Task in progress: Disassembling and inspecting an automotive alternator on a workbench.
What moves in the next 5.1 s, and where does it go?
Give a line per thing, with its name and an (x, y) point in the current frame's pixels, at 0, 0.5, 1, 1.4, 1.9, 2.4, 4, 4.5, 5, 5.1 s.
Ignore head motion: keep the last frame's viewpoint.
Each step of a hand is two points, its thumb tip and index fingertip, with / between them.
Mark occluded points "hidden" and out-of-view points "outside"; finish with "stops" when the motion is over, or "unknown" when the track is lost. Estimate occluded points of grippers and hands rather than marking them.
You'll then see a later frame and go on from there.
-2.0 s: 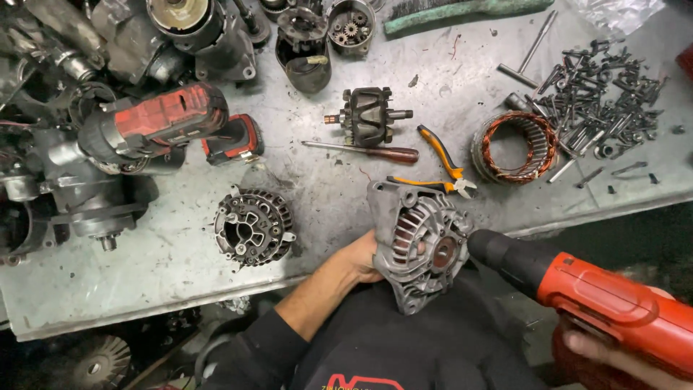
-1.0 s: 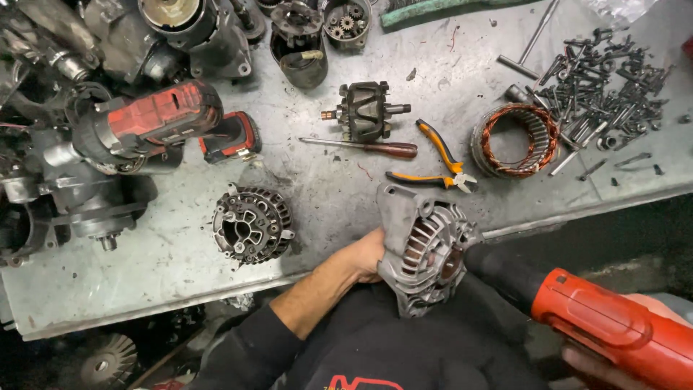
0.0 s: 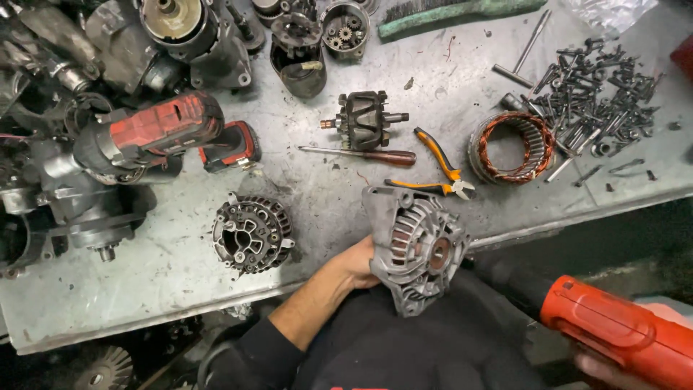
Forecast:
silver alternator front housing: (417, 249) (419, 248) (421, 249) (424, 248) (427, 251) (424, 253) hidden (431, 236) (389, 253) (376, 262)
bright red cordless drill: (610, 325) (608, 325) (607, 326) (606, 326) (606, 326) (599, 326) outside hidden hidden hidden

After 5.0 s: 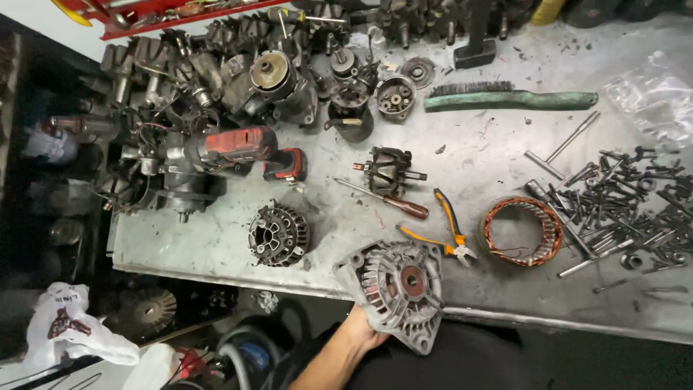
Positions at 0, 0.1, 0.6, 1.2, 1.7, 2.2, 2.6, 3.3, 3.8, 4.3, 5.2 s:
silver alternator front housing: (395, 292) (381, 296) (355, 298) (380, 293) (386, 295) (390, 300) (389, 313) (409, 306) (424, 289) (423, 289) (411, 283)
long screwdriver with dark red handle: (390, 202) (390, 202) (387, 208) (549, 352) outside outside outside (508, 387) outside (513, 382) (388, 305)
left hand: (389, 281)/(405, 270) (379, 287)/(396, 276) (356, 310)/(371, 289) (354, 254)/(394, 266) (367, 268)/(401, 279) (364, 273)/(390, 283) (384, 278)/(409, 289) (403, 283)/(427, 296) (415, 272)/(432, 277) (378, 258)/(389, 261) (415, 286)/(403, 237)
right hand: (621, 314)/(610, 301) (572, 304)/(562, 293) (404, 229)/(415, 221) outside/(553, 386) outside outside outside outside outside outside (399, 359)/(422, 363)

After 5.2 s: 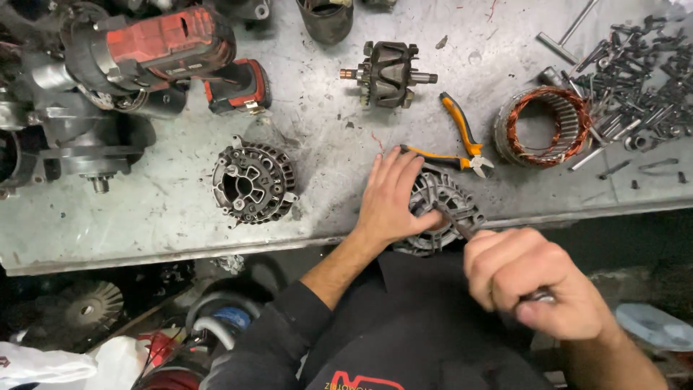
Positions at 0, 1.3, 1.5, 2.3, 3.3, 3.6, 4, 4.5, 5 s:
long screwdriver with dark red handle: (480, 241) (476, 218) (482, 220) (481, 220) (457, 256) (436, 272) (430, 277) (422, 258) (421, 259)
left hand: (436, 213)/(417, 159) (443, 210)/(418, 156) (442, 213)/(417, 157) (445, 213)/(416, 162) (419, 235)/(396, 177) (422, 250)/(401, 181) (427, 239)/(403, 181) (406, 257)/(401, 197) (445, 333)/(457, 322)
right hand: (527, 307)/(532, 301) (550, 257)/(513, 279) (571, 238)/(527, 262) (542, 263)/(509, 284) (514, 307)/(515, 308) (464, 357)/(481, 338) (459, 384)/(469, 350) (446, 367)/(449, 342) (427, 319)/(426, 319)

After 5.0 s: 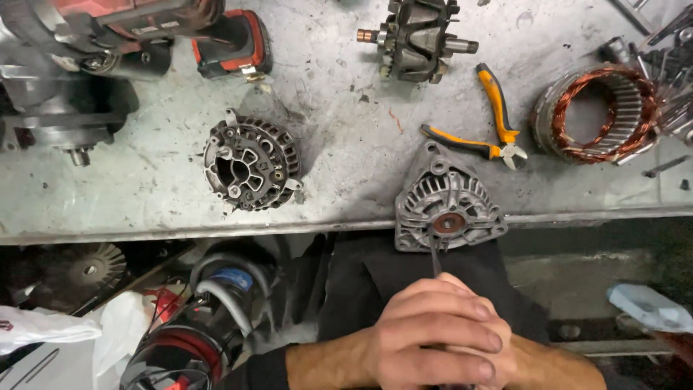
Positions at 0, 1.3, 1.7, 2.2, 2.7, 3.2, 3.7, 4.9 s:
long screwdriver with dark red handle: (437, 271) (473, 290) (463, 286) (467, 296) (510, 287) (504, 287) (509, 277) (554, 257)
left hand: (467, 374)/(479, 359) (454, 258)/(459, 276) (448, 255)/(456, 268) (456, 259)/(459, 272) (488, 249)/(487, 262) (484, 243)/(480, 257) (482, 238)/(479, 252) (513, 236)/(528, 251)
right hand: (437, 328)/(437, 329) outside outside/(489, 369) (459, 375)/(471, 370) (512, 387)/(521, 375) outside/(522, 379) outside/(528, 374) (619, 312)/(655, 347)

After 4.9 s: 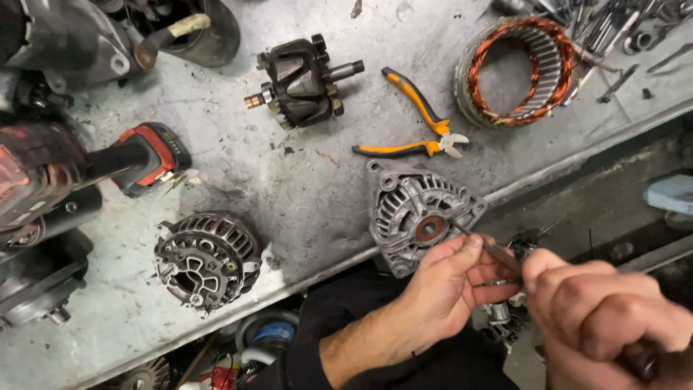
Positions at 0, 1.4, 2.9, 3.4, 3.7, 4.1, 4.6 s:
silver alternator front housing: (422, 217) (397, 201) (349, 353) (351, 313) (379, 317) (424, 320) (452, 354)
long screwdriver with dark red handle: (506, 260) outside hidden hidden outside stops
claw-pole alternator rotor: (300, 83) (300, 83) (283, 108) (323, 163) (438, 273) (488, 386) outside
left hand: (474, 236)/(494, 247) (404, 168)/(337, 155) (254, 372)/(325, 323) (261, 339)/(314, 303) (284, 325)/(353, 295) (348, 292)/(425, 279) (395, 328)/(475, 308)
right hand: (551, 337)/(612, 351) outside (290, 193)/(223, 115) (297, 240)/(285, 157) outside/(457, 303) outside outside

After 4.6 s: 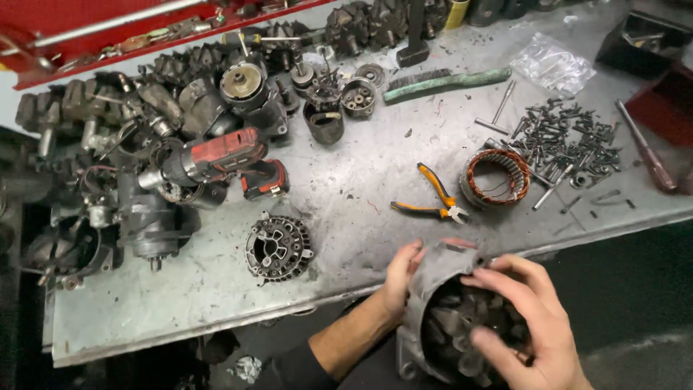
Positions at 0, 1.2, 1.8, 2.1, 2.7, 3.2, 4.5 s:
silver alternator front housing: (449, 309) (493, 306) (442, 309) (436, 302) (405, 271) (376, 252) (386, 222)
claw-pole alternator rotor: (476, 330) (507, 301) (453, 313) (433, 300) (402, 254) (369, 234) (375, 207)
orange and black cutting pliers: (437, 202) (437, 202) (437, 202) (437, 202) (437, 202) (437, 202) (441, 180)
left hand: (420, 242)/(467, 246) (472, 256)/(477, 261) (417, 268)/(453, 266) (395, 256)/(447, 256) (365, 240)/(401, 246) (332, 242)/(356, 264) (392, 223)/(375, 197)
right hand: (483, 338)/(483, 279) (519, 276)/(502, 277) (507, 315)/(517, 331) (546, 293)/(533, 319) (436, 240)/(422, 267) (395, 219)/(402, 250) (435, 191)/(443, 196)

